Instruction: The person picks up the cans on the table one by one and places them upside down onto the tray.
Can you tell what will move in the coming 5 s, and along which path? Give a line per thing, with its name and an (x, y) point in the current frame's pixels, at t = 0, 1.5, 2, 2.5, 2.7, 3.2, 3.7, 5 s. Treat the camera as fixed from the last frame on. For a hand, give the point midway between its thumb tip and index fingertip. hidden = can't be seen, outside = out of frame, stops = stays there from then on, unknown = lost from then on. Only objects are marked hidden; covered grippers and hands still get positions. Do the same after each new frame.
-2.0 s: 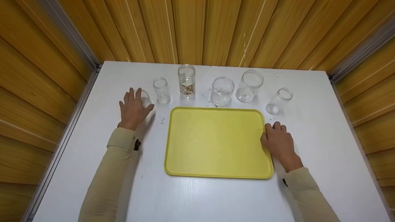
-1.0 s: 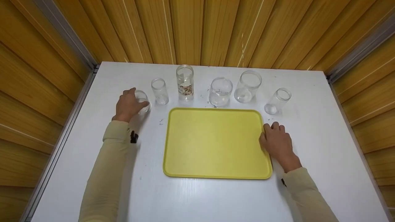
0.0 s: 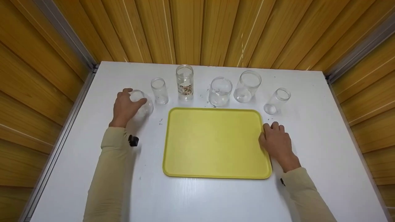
short wide clear jar: (141, 104) (157, 110) (168, 113) (182, 117) (187, 118) (197, 121) (203, 122) (212, 118)
left hand: (141, 96) (156, 105) (166, 108) (180, 112) (185, 113) (195, 116) (200, 117) (208, 113)
right hand: (268, 134) (267, 132) (267, 133) (260, 128) (253, 127) (238, 126) (228, 125) (222, 118)

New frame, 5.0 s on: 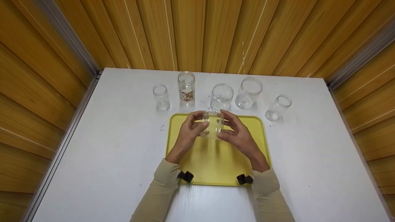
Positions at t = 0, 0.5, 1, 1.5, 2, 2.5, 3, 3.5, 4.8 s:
short wide clear jar: (213, 125) (215, 119) (216, 117) (217, 119) (224, 118) (234, 120) (242, 123) (247, 126) (249, 130)
left hand: (209, 119) (211, 112) (212, 112) (213, 113) (210, 112) (184, 105) (174, 102) (166, 98) (168, 90)
right hand: (223, 124) (225, 118) (227, 117) (227, 116) (232, 115) (237, 117) (244, 120) (248, 122) (247, 128)

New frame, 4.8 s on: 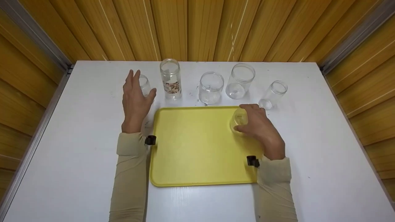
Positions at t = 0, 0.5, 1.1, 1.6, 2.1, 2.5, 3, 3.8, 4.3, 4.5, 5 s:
left hand: (150, 82) (149, 83) (149, 86) (149, 86) (150, 87) (150, 87) (150, 87) (150, 86) (146, 100) (148, 113) (156, 127)
right hand: (241, 119) (241, 115) (243, 115) (243, 115) (244, 115) (244, 115) (244, 115) (244, 115) (244, 116) (243, 116) (247, 112)

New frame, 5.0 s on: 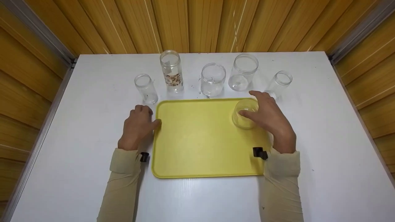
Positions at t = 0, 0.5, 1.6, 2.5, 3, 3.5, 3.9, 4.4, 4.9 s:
tall slim clear jar: (278, 86) (278, 86) (278, 86) (278, 86) (276, 86) (277, 87) (278, 88) (281, 91) (284, 95)
right hand: (249, 104) (256, 98) (266, 92) (278, 76) (277, 78) (278, 77) (283, 77) (292, 78) (296, 82)

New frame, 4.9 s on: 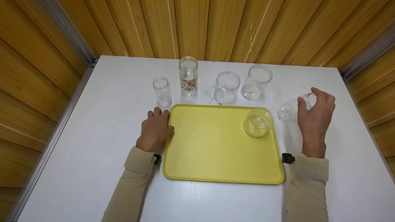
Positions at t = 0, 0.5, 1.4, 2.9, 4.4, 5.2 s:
tall slim clear jar: (297, 107) (296, 110) (298, 111) (286, 100) (276, 97) (274, 96)
right hand: (310, 95) (311, 98) (315, 99) (299, 90) (288, 87) (287, 87)

